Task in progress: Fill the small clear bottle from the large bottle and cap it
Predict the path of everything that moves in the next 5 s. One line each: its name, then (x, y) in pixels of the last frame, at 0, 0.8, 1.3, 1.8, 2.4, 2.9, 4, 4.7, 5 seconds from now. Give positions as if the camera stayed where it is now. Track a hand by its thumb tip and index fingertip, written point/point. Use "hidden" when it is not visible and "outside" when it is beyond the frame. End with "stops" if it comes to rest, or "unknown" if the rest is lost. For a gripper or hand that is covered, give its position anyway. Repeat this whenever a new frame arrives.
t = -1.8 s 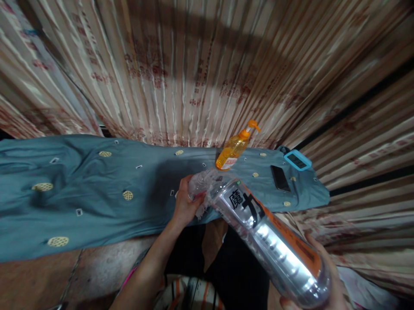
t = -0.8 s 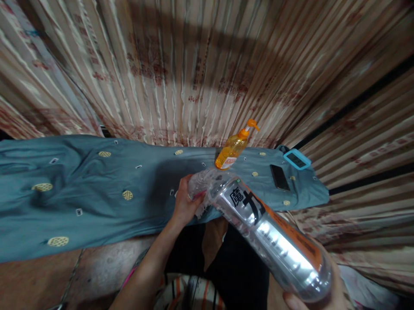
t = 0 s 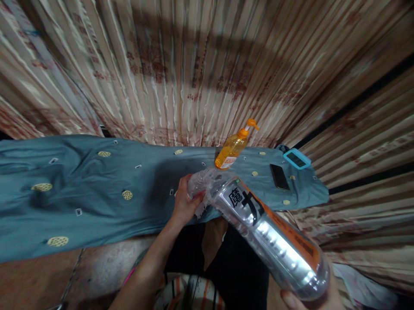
large clear bottle with silver and orange label: (270, 239) (269, 238) (270, 238) (272, 237) (273, 237) (273, 236) (269, 234) (268, 231) (267, 231)
right hand: (280, 276)/(303, 239) (282, 277)/(303, 235) (280, 276)/(315, 236) (276, 280)/(323, 241) (283, 281)/(328, 237) (282, 281)/(326, 237) (283, 277)/(322, 237) stops

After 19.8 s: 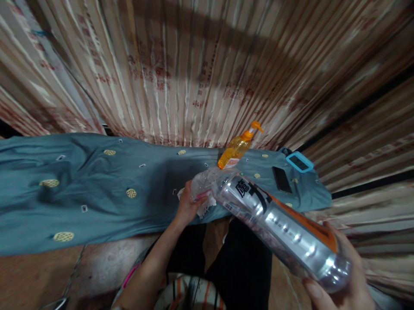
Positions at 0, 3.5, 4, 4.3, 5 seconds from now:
large clear bottle with silver and orange label: (283, 229) hidden hidden hidden (288, 221)

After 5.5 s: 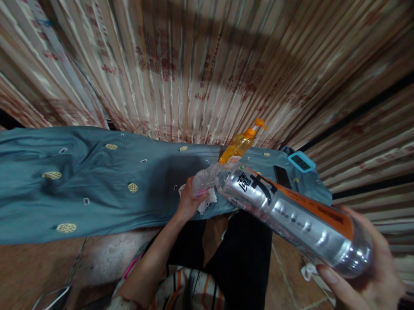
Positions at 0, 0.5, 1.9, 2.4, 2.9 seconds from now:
right hand: (307, 254)/(351, 211) (307, 256)/(354, 212) (310, 258)/(358, 213) (311, 255)/(360, 209) (312, 255)/(358, 209)

